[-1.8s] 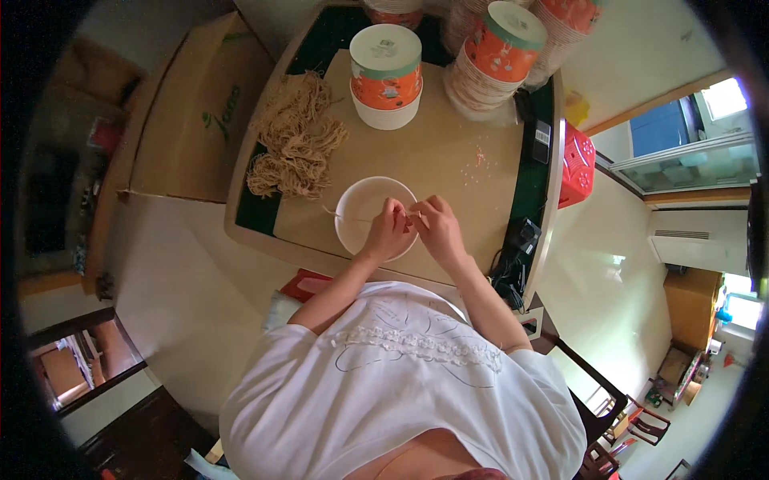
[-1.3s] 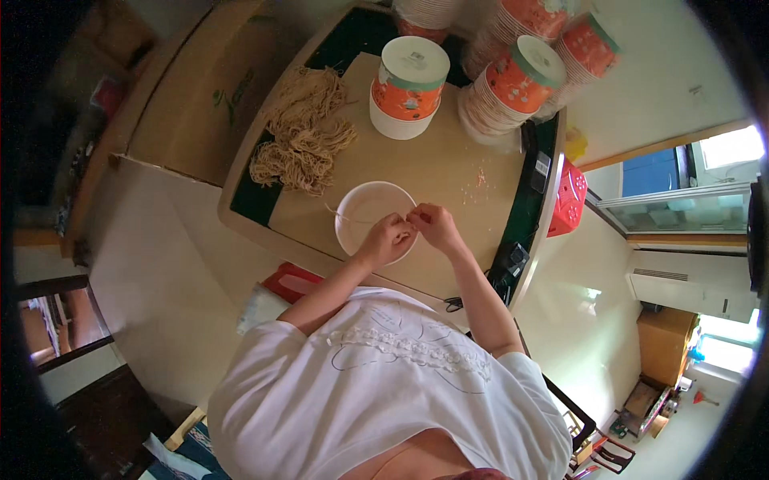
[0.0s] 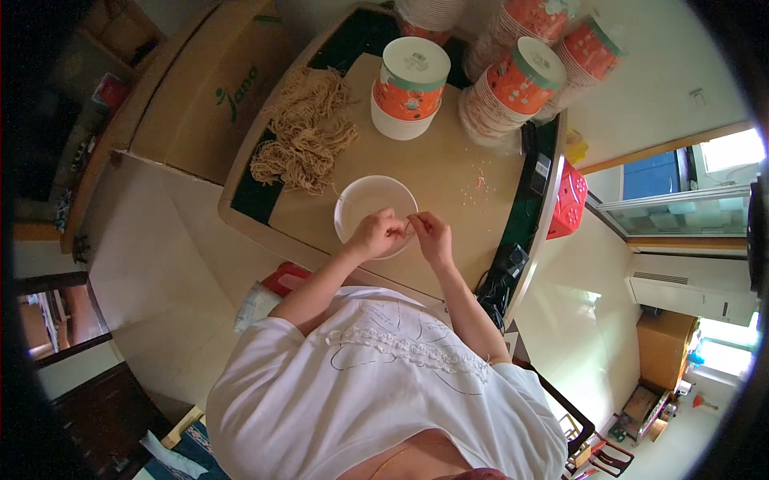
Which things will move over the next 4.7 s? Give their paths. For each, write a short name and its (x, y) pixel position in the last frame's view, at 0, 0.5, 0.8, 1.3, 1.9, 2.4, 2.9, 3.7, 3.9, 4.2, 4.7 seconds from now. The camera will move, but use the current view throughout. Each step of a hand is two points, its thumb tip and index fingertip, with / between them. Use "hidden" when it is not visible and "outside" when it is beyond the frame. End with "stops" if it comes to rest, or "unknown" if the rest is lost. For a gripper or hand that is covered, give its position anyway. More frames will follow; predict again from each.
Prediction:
piece of tan twine: (369, 212) (374, 211) (371, 208) (369, 219) (399, 219) stops
left hand: (399, 232)/(403, 231) (406, 232)/(405, 231) (408, 227)/(403, 222) (398, 215)/(402, 216) (399, 216)/(402, 217) (394, 217)/(397, 221) (395, 219)/(396, 220) (395, 220)/(397, 213) (389, 221)/(389, 218) (390, 221)/(390, 219) (393, 224)/(390, 224)

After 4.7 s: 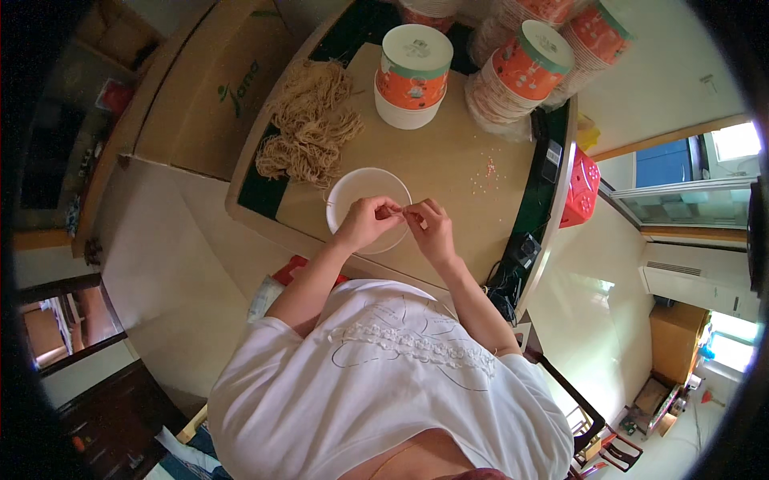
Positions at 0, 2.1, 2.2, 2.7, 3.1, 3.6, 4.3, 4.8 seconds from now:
orange paper bucket: (368, 208) (582, 24) outside (558, 47) (528, 42) (533, 52) (535, 58) (535, 58)
orange paper bucket: (413, 67) (413, 67) (413, 67) (413, 67) (413, 67) (413, 67) (417, 66) (440, 36)
piece of tan twine: (401, 211) (605, 75) (622, 50) hidden hidden hidden hidden hidden
left hand: (399, 216)/(396, 216) (583, 79)/(580, 77) (605, 53)/(606, 49) (548, 93)/(553, 87) (534, 107)/(543, 95) (514, 142)/(524, 128) (372, 69)/(381, 71) (380, 33)/(391, 38)
right hand: (408, 216)/(408, 213) (623, 68)/(629, 63) (633, 42)/(641, 41) (570, 66)/(567, 58) (576, 57)/(576, 49) (538, 54)/(535, 38) (452, 49)/(434, 60) (494, 37)/(481, 35)

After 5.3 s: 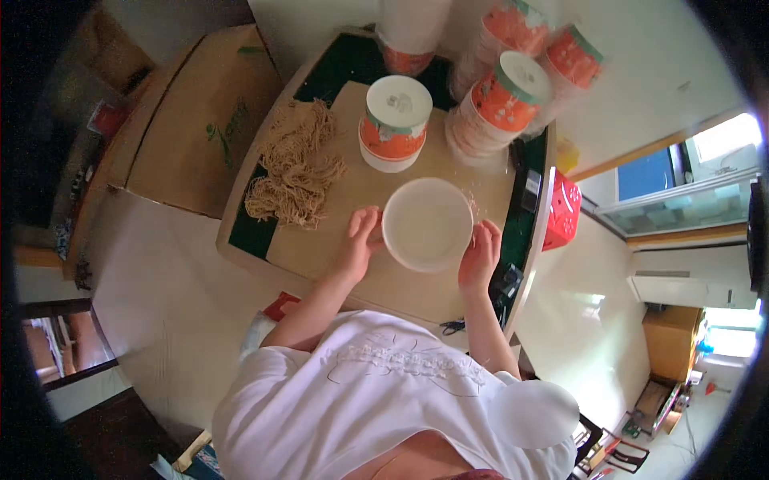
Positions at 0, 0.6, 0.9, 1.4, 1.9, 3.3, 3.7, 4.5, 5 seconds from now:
orange paper bucket: hidden hidden hidden hidden (377, 297) (413, 294) stops
orange paper bucket: hidden hidden hidden hidden hidden (327, 223) (391, 209) (400, 187) (400, 187)
orange paper bucket: (427, 224) (416, 275) (412, 292) (420, 303) (444, 310) (380, 212) (428, 192) (504, 221) (474, 237)
left hand: (372, 215)/(376, 213) (382, 252)/(377, 245) (381, 259)/(379, 251) (396, 270)/(394, 262) (407, 250)/(416, 251) (313, 225)/(316, 215) (310, 233)/(311, 222) (306, 223)/(304, 217) (305, 203)/(301, 204)
right hand: (482, 231)/(481, 221) (454, 262)/(461, 258) (458, 264)/(457, 264) (449, 278)/(452, 267) (473, 266)/(475, 254) (407, 162)/(410, 150) (462, 172)/(469, 175) (535, 232)/(541, 219) (517, 243)/(523, 235)

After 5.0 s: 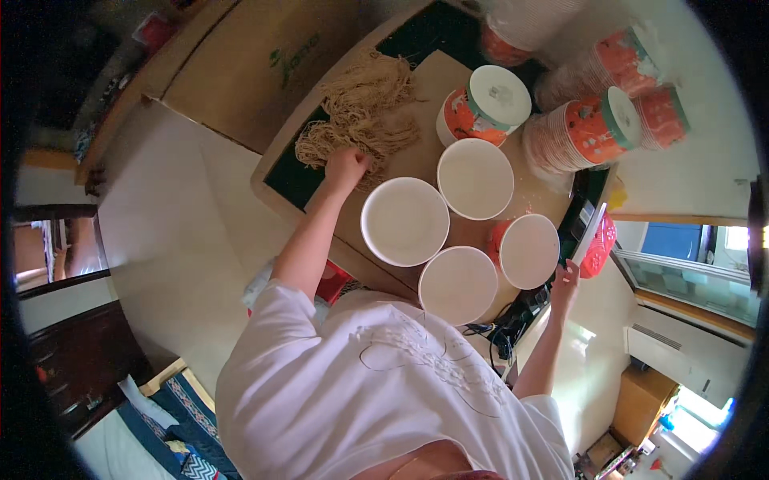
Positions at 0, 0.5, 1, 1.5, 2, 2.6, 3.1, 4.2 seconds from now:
orange paper bucket: (526, 251) (526, 251) (526, 251) (526, 251) (526, 251) (525, 247) (521, 246) (510, 243)
piece of tan twine: (364, 162) (356, 105) (490, 231) (535, 286) (577, 291) (580, 273) (577, 267) (568, 266)
left hand: (363, 160)/(358, 160) (344, 88)/(343, 96) (482, 242)/(481, 239) (502, 291)/(534, 282) (573, 285)/(571, 285) (574, 273)/(585, 270) (571, 268)/(581, 266) (556, 270)/(566, 259)
right hand: (558, 266)/(565, 260) (568, 261)/(574, 251) (502, 228)/(482, 221) (538, 301)/(519, 304) (575, 299)/(579, 294) (580, 275)/(580, 273) (577, 271)/(574, 269) (570, 269)/(568, 271)

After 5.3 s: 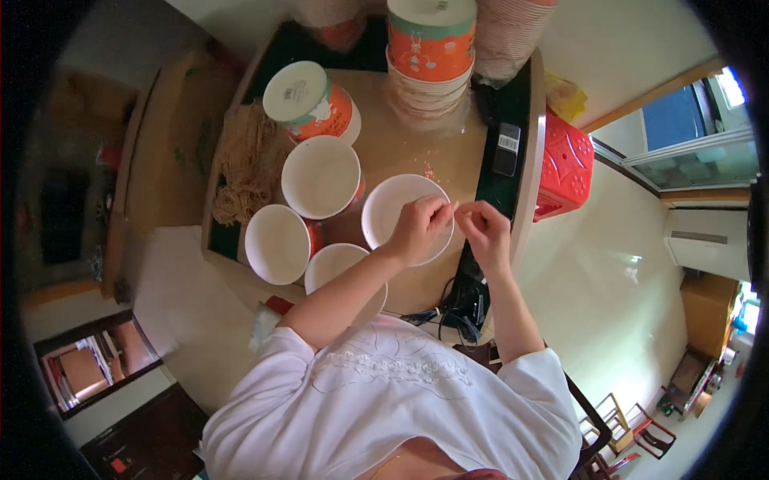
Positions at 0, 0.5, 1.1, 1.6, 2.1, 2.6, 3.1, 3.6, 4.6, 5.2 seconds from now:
orange paper bucket: (406, 218) (412, 219) (411, 209) (408, 207) (409, 205) (409, 198) stops
piece of tan twine: (455, 210) (452, 210) (454, 212) (435, 217) (438, 206) (437, 210) (438, 209) (437, 214) stops
left hand: (449, 206)/(442, 216) (442, 212)/(440, 208) (447, 214)/(445, 209) (434, 203)/(429, 201) (440, 217)/(436, 213) (439, 215)/(439, 214) (433, 203)/(430, 207) (435, 212)/(433, 213) (431, 212)/(433, 217) (428, 204)/(430, 203)
right hand: (461, 214)/(462, 213) (460, 208)/(458, 206) (458, 211)/(455, 208) (448, 225)/(448, 217) (445, 201)/(446, 199) (445, 207)/(444, 204) (441, 215)/(442, 205) (437, 220)/(435, 208) (440, 216)/(440, 215) (437, 220)/(439, 218)

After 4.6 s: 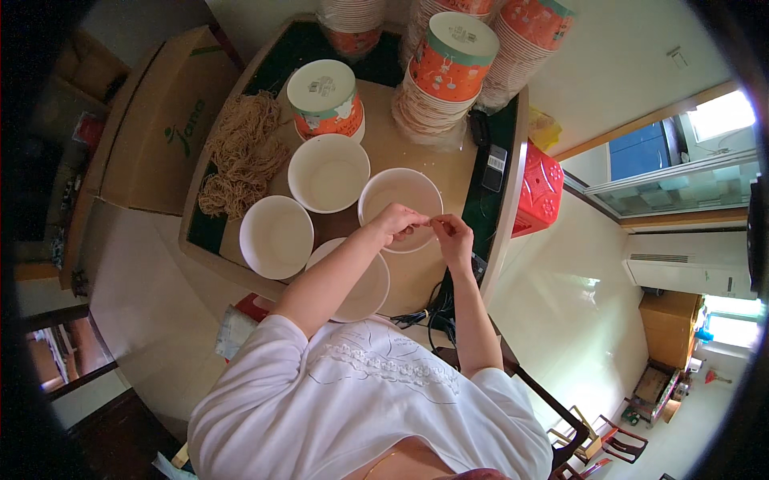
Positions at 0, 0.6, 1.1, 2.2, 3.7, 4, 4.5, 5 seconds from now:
orange paper bucket: (400, 209) (404, 206) (406, 203) (403, 208) (433, 248) (422, 229) (408, 229) (395, 216)
piece of tan twine: (430, 222) (428, 220) (425, 223) (442, 236) (432, 211) (438, 213) (423, 207) (389, 234)
left hand: (427, 219)/(428, 224) (426, 211)/(426, 211) (418, 220)/(416, 221) (440, 231)/(433, 227) (403, 233)/(398, 229) (422, 192)/(422, 186) (429, 186)/(428, 184) (372, 215)/(370, 211)
right hand: (435, 223)/(435, 222) (434, 226)/(436, 224) (434, 227)/(435, 225) (441, 237)/(443, 233) (458, 214)/(459, 209) (459, 226)/(465, 224) (431, 223)/(434, 209) (401, 222)/(402, 222)

